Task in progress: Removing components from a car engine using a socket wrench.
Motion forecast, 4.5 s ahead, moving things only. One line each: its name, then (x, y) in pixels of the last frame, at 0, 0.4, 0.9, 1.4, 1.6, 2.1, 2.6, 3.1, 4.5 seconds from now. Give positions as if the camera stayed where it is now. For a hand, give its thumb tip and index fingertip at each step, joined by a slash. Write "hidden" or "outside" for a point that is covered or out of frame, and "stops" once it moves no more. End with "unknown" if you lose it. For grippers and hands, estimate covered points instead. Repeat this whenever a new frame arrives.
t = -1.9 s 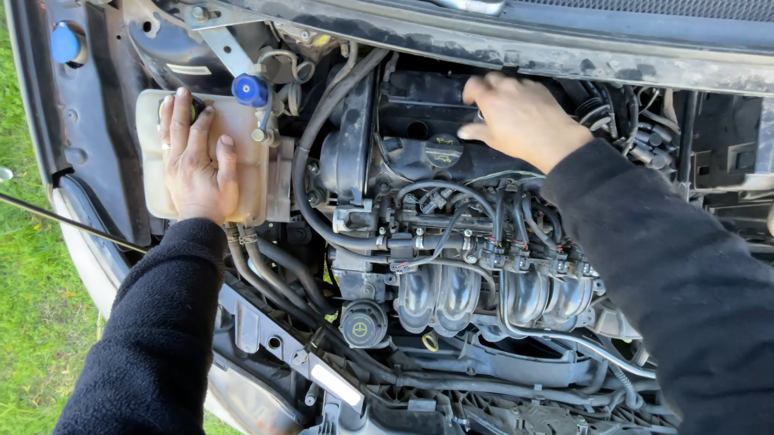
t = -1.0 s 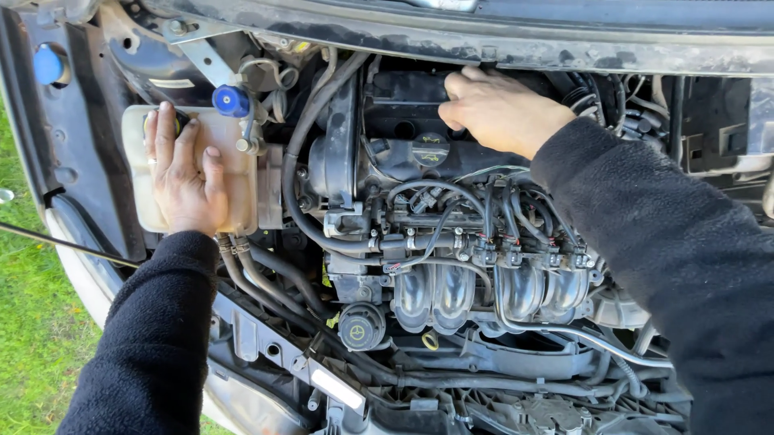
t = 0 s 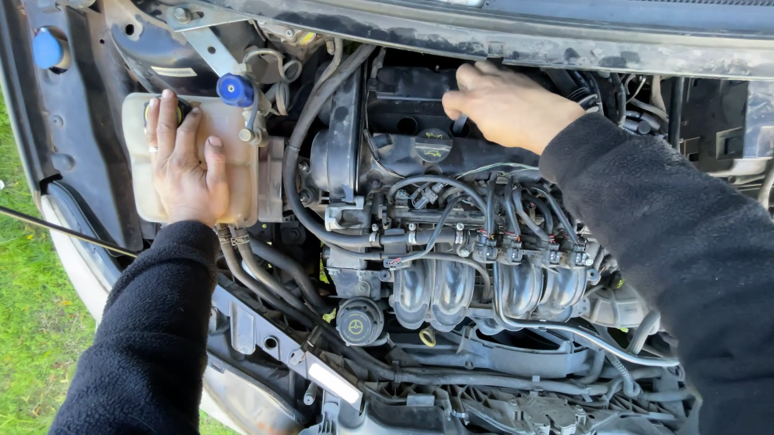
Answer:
metal spark plug socket with extension: (460, 123) (461, 125) (462, 126) (462, 121) (462, 119) (463, 107) (457, 102) (462, 92) (459, 93)
left hand: (216, 142)/(204, 114) (217, 140)/(205, 112) (215, 140)/(204, 114) (211, 141)/(203, 113) (200, 131)/(177, 100) (453, 124)/(451, 84) (458, 115)/(464, 84) (452, 109)/(456, 75) (447, 109)/(451, 79)
right hand: (492, 111)/(458, 114) (445, 120)/(472, 84) (457, 107)/(470, 91) (460, 119)/(468, 89) (465, 110)/(458, 100) (495, 108)/(465, 104) (488, 103)/(463, 83) (465, 100)/(482, 81) (463, 100)/(476, 78)

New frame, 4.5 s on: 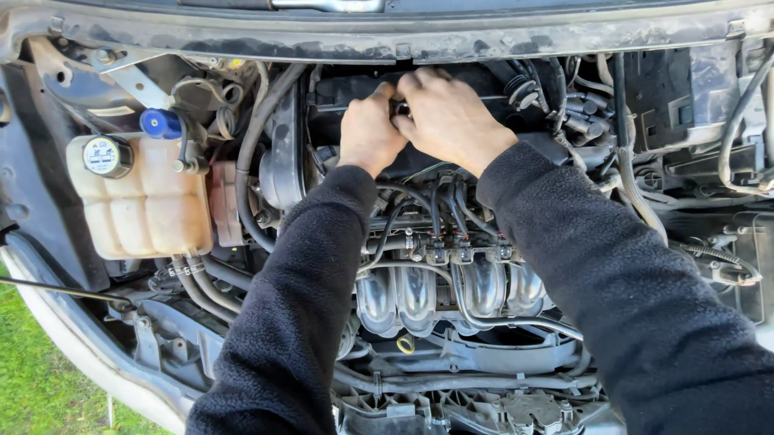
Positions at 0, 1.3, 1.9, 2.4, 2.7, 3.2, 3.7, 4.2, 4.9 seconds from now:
left hand: (395, 125)/(395, 96) (394, 124)/(397, 95) (404, 126)/(400, 95) (397, 125)/(388, 94) (395, 125)/(387, 87) (397, 125)/(396, 92) (404, 128)/(393, 79) (404, 127)/(403, 86) (417, 113)/(404, 113)
right hand: (404, 116)/(414, 93) (405, 120)/(410, 100) (417, 121)/(401, 107) (402, 117)/(412, 103) (404, 117)/(417, 98) (412, 121)/(412, 99) (404, 120)/(410, 105) (413, 119)/(397, 107) (604, 371)/(616, 356)

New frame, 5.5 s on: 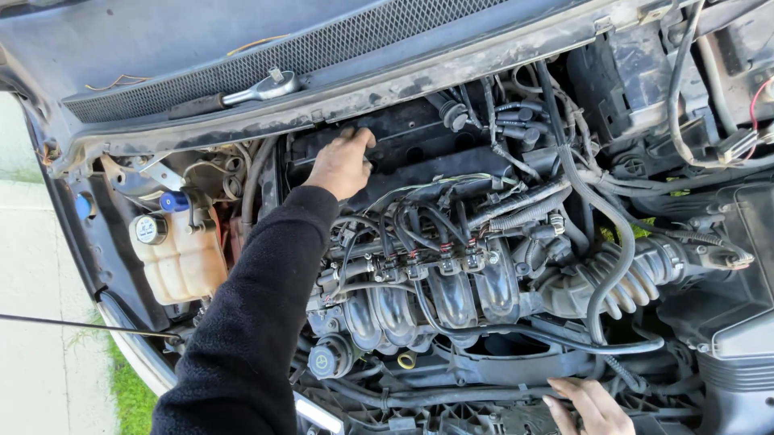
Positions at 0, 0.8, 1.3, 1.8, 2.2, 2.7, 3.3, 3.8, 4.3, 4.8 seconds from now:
metal spark plug socket with extension: hidden (392, 140) (401, 131) (409, 123) (418, 131) (420, 130) (423, 137) (424, 139) (426, 141) (420, 142)
left hand: (361, 167)/(367, 145) (407, 141)/(394, 135) (419, 141)/(401, 135) (419, 145)/(404, 134) (413, 140)/(404, 134) (416, 135)/(406, 127) (414, 135)/(408, 130) (415, 133)/(402, 135) (419, 136)/(391, 146) (413, 143)/(399, 139)
right hand: (549, 397)/(553, 383) (539, 398)/(549, 384) (537, 400)/(548, 387) (428, 168)/(431, 121) (419, 140)/(411, 109) (424, 136)/(415, 124) (416, 134)/(417, 140) (427, 140)/(421, 143) (417, 145)/(416, 146) (422, 140)/(417, 139)

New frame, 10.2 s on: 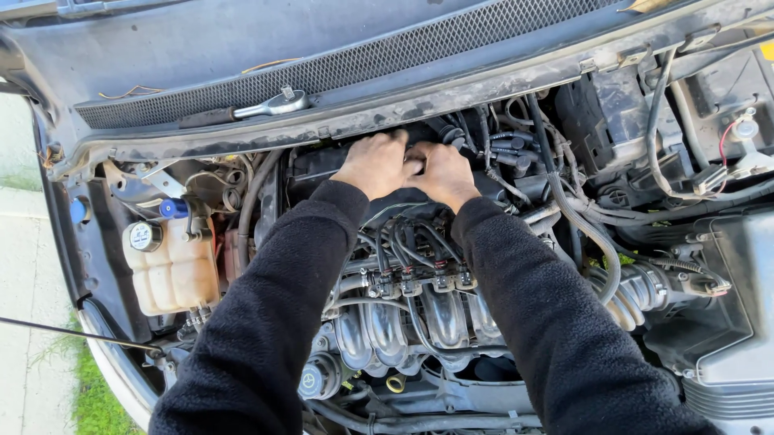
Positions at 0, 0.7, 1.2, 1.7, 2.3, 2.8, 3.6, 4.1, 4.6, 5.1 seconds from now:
metal spark plug socket with extension: (415, 163) (417, 165) (414, 162) (417, 163) (415, 164) (420, 157) (396, 152) (444, 158) (464, 155) (456, 151)
bunch of black spark plug wires with boots: (452, 135) (452, 135) (452, 135) (452, 135) (452, 135) (452, 135) (458, 138) (465, 137) (466, 127) (468, 129)
left hand: (412, 163)/(398, 153) (414, 159)/(391, 165) (404, 167)/(395, 158) (421, 155)/(391, 169) (415, 164)/(394, 159) (415, 172)/(410, 150) (411, 155)/(402, 134) (457, 165)/(454, 148) (461, 165)/(459, 154) (458, 162)/(468, 143)
right hand: (412, 171)/(409, 164) (406, 174)/(411, 173) (404, 172)/(410, 169) (407, 175)/(416, 172) (416, 168)/(417, 174) (429, 170)/(422, 155) (475, 150)/(464, 130) (474, 147)/(466, 124) (475, 146)/(458, 116) (480, 143)/(461, 117)

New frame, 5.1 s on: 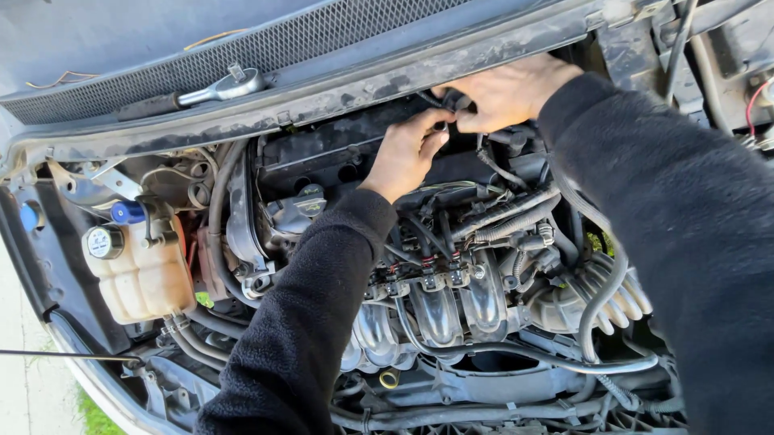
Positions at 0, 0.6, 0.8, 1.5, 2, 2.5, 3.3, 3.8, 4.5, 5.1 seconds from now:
bunch of black spark plug wires with boots: (452, 100) (468, 93) (467, 96) (461, 98) stops
left hand: (441, 140)/(451, 118) (445, 140)/(455, 118) (456, 139)/(442, 123) (444, 140)/(450, 119) (457, 143)/(431, 124) (460, 130)/(433, 135) (457, 129)/(438, 137) (442, 136)/(433, 127) (463, 130)/(440, 133) (466, 130)/(433, 134)
right hand: (465, 116)/(443, 86) (461, 96)/(471, 83) (461, 98)/(477, 96) (461, 97)/(473, 92) (455, 98)/(468, 93) (459, 100)/(458, 85) (460, 99)/(463, 87) (458, 96)/(469, 89) (460, 99)/(465, 87) (461, 99)/(473, 93)

